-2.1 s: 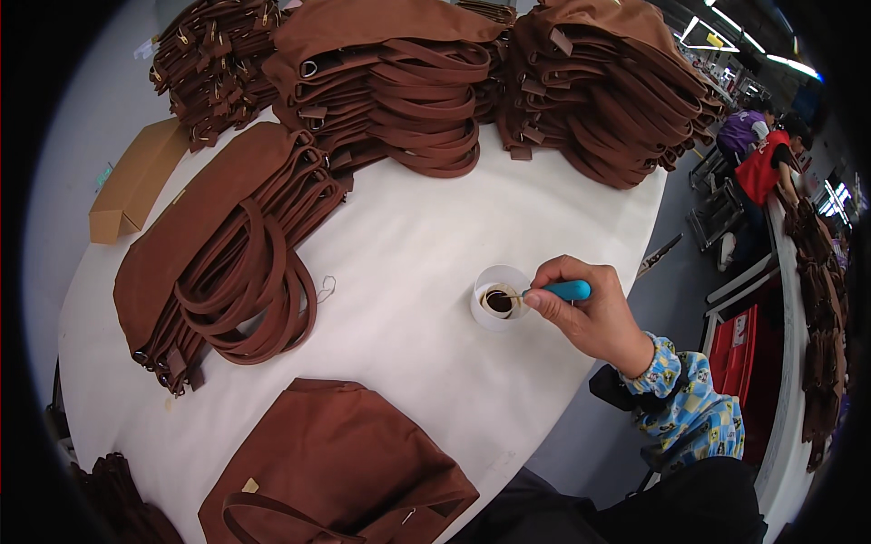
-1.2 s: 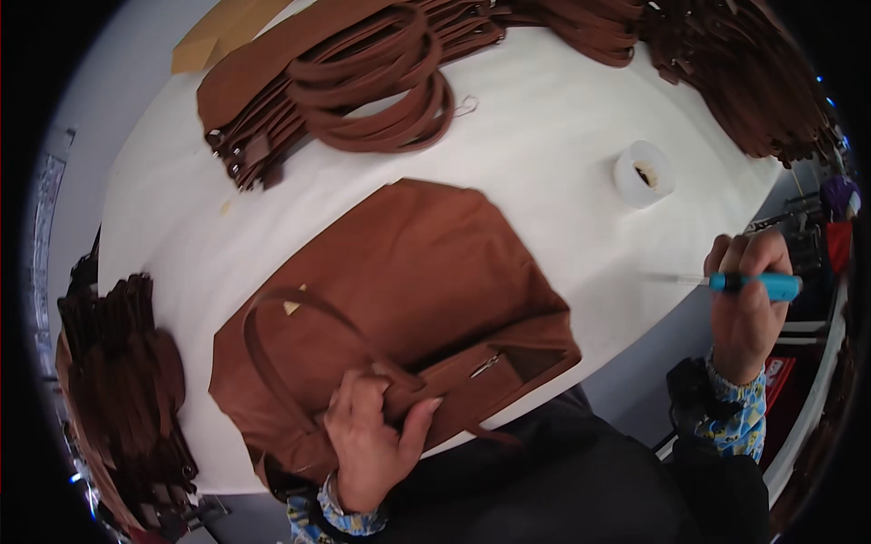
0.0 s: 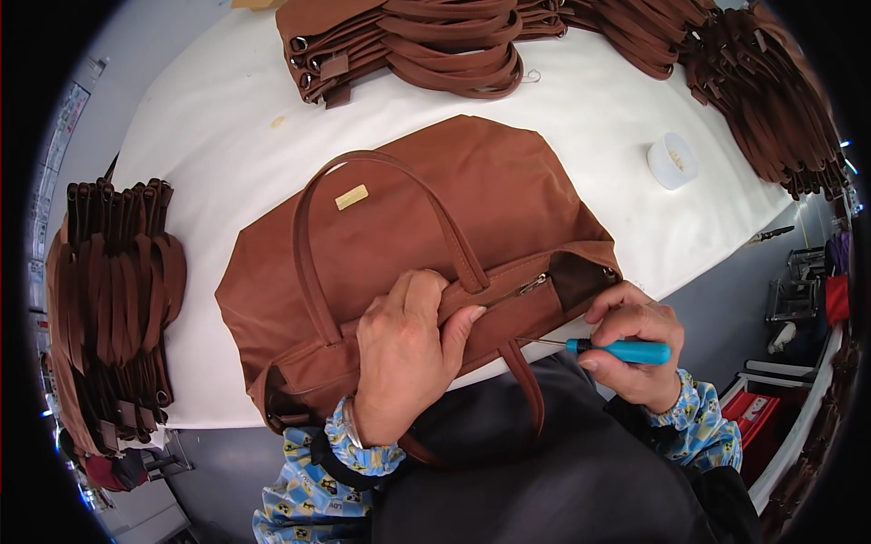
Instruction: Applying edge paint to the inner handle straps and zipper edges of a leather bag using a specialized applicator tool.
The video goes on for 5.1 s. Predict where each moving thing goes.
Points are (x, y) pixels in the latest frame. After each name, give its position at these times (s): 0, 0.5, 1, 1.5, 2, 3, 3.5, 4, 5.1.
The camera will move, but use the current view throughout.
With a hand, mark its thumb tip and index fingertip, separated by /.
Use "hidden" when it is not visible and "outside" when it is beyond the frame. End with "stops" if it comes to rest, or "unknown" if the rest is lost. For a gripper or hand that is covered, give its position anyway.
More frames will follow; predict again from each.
teal-handled applicator awl: (599, 348) (598, 348) (596, 346) (600, 337) (597, 333) (584, 340) (583, 343) (541, 408) (632, 280)
right hand: (573, 361)/(598, 344) (574, 360)/(598, 343) (573, 356)/(596, 342) (579, 342)/(598, 332) (576, 337)/(594, 328) (559, 344)/(580, 336) (558, 347)/(578, 338) (529, 412)/(539, 416) (638, 299)/(645, 270)

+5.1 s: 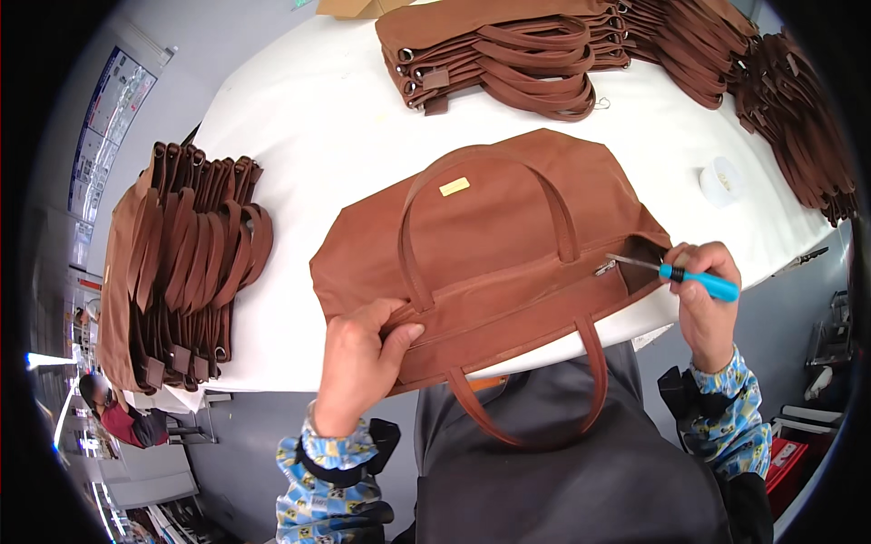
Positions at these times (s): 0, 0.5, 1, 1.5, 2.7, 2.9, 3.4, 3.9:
teal-handled applicator awl: (680, 276) (776, 224) (768, 203) (760, 205) (757, 207) (761, 209) (706, 286) (630, 330)
brown leather tote bag: (487, 258) (519, 237) (522, 240) (520, 242) (523, 239) (522, 241) (514, 238) (513, 238)
left hand: (416, 337)/(402, 307) (451, 302)/(446, 294) (428, 314)/(414, 314) (426, 316)/(413, 318) (430, 318)/(415, 316) (439, 315)/(425, 307) (456, 304)/(446, 293) (464, 301)/(451, 288)
right hand: (685, 291)/(692, 269) (783, 224)/(773, 212) (779, 195)/(768, 192) (757, 193)/(756, 196) (752, 198)/(752, 197) (754, 200)/(754, 201) (728, 282)/(708, 272) (647, 346)/(632, 324)

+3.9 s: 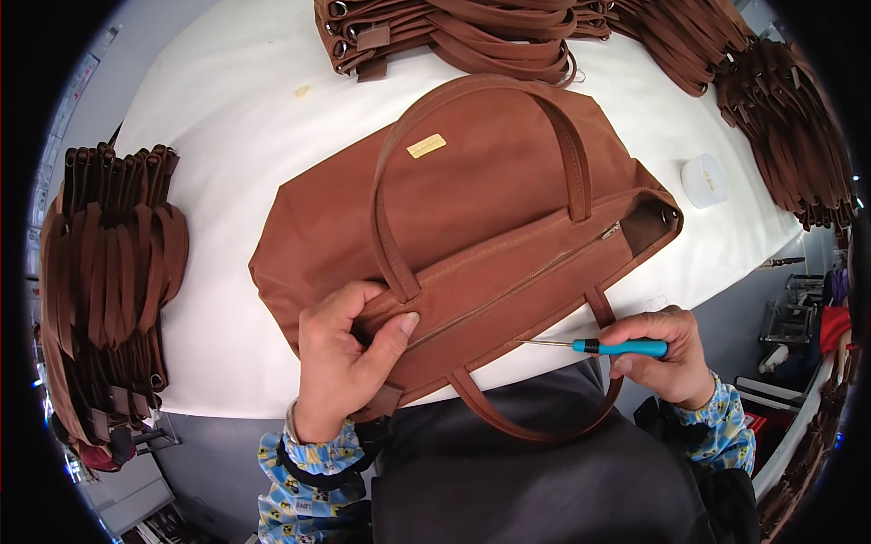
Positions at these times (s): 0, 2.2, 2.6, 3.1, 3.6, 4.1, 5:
teal-handled applicator awl: (602, 347) (604, 350) (579, 356) (578, 354) (626, 330) (739, 211) (663, 360)
brown leather tote bag: (465, 238) (468, 242) (468, 242) (470, 243) (479, 234) (483, 232) (477, 238)
left hand: (408, 318)/(391, 302) (405, 312)/(389, 303) (401, 313)/(389, 304) (401, 313)/(389, 305) (401, 307)/(388, 299) (376, 319)/(359, 325) (393, 307)/(379, 303)
right hand: (619, 364)/(605, 342) (613, 364)/(613, 352) (589, 363)/(590, 358) (587, 361)/(590, 355) (630, 342)/(638, 328) (745, 217)/(747, 211) (670, 370)/(670, 352)

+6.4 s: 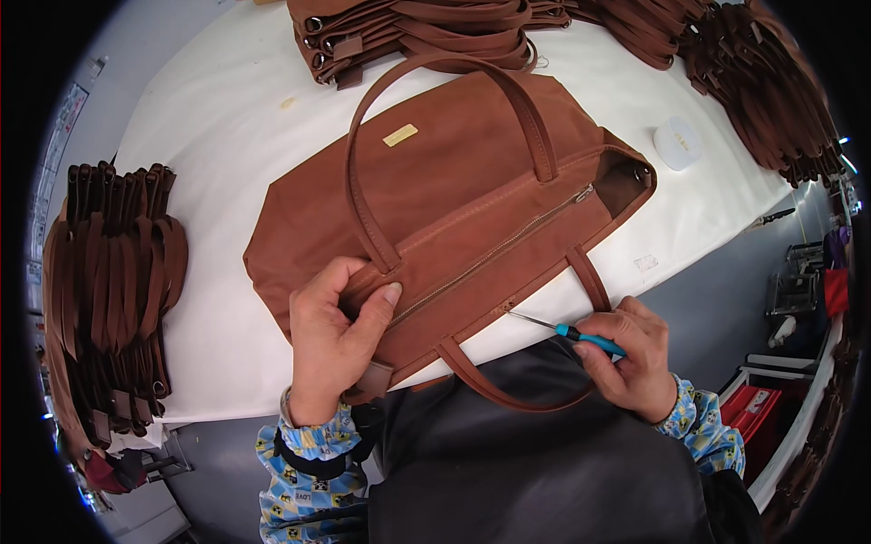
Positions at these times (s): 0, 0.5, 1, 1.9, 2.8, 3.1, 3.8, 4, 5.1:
teal-handled applicator awl: (573, 335) (677, 321) (584, 335) (585, 339) (591, 336) (591, 313) (583, 331) (590, 319) (572, 344)
left hand: (389, 287)/(376, 285) (348, 257)/(359, 259) (357, 267)/(372, 269) (367, 277)/(375, 281) (370, 279)/(378, 286) (369, 282)/(376, 288) (374, 280)/(377, 292) (376, 281)/(379, 292) (385, 290)/(384, 296)
right hand: (581, 341)/(588, 328) (685, 334)/(683, 320) (592, 353)/(600, 336) (592, 359)/(598, 346) (604, 349)/(609, 331) (603, 330)/(607, 310) (597, 345)/(600, 327) (602, 333)/(605, 315) (585, 358)/(591, 338)

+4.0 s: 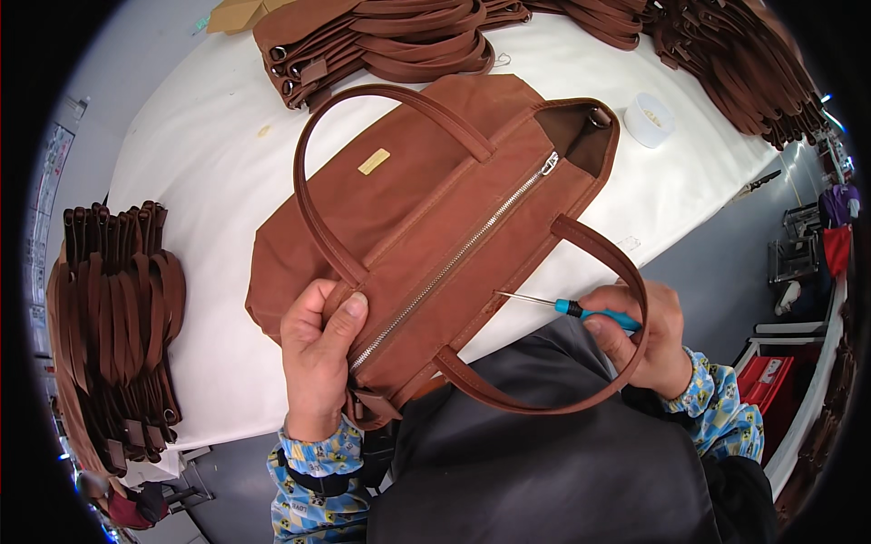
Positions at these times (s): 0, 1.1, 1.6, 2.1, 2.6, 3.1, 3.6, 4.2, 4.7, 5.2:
teal-handled applicator awl: (572, 309) (558, 335) (561, 328) (559, 327) (563, 325) (540, 339) (537, 327) (552, 328) (553, 327) (580, 286)
left hand: (356, 293)/(361, 304) (367, 301)/(367, 307) (367, 302)/(367, 308) (368, 303)/(366, 310) (359, 295)/(362, 305) (355, 291)/(361, 303) (358, 293)/(362, 304) (361, 292)/(363, 305) (363, 294)/(365, 304) (501, 393)/(475, 311)
right hand: (586, 321)/(587, 303) (572, 348)/(577, 328) (571, 348)/(575, 326) (570, 346)/(578, 325) (573, 346)/(581, 324) (552, 361)/(555, 337) (548, 349)/(552, 323) (564, 347)/(568, 330) (566, 345)/(571, 327) (588, 306)/(600, 282)

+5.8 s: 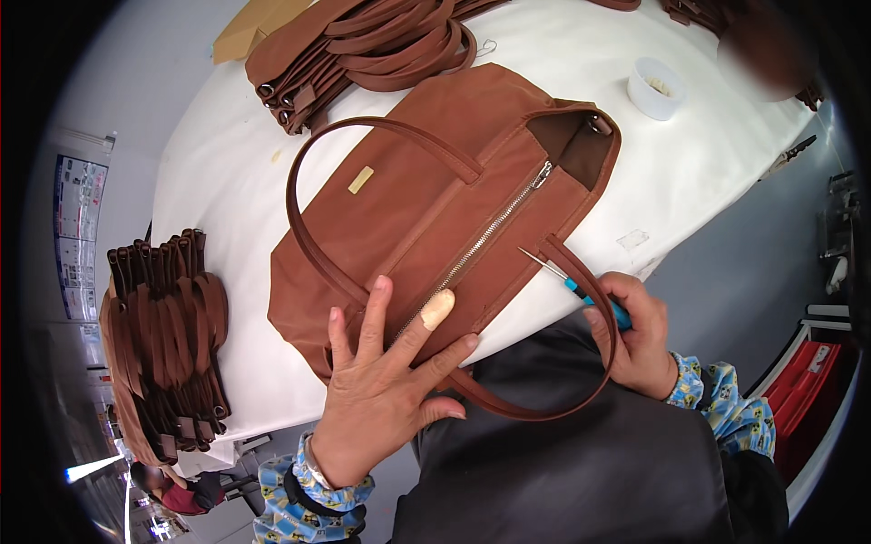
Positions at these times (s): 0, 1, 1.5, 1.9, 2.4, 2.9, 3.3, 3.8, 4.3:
teal-handled applicator awl: (578, 290) (577, 290) (579, 289) (582, 293) (649, 325) (746, 259) (738, 246) (700, 209) (590, 228)
left hand: (468, 413)/(468, 341) (480, 389)/(479, 316) (459, 404)/(455, 338) (456, 413)/(448, 352) (316, 386)/(306, 410) (309, 366)/(283, 345) (277, 387)/(278, 389) (280, 368)/(272, 380) (410, 336)/(395, 307)
right hand: (586, 309)/(597, 284) (586, 310)/(597, 286) (588, 309)/(599, 285) (590, 312)/(600, 286) (661, 339)/(661, 332) (754, 301)/(756, 254) (772, 248)/(754, 227) (740, 171)/(706, 181) (612, 227)/(596, 200)

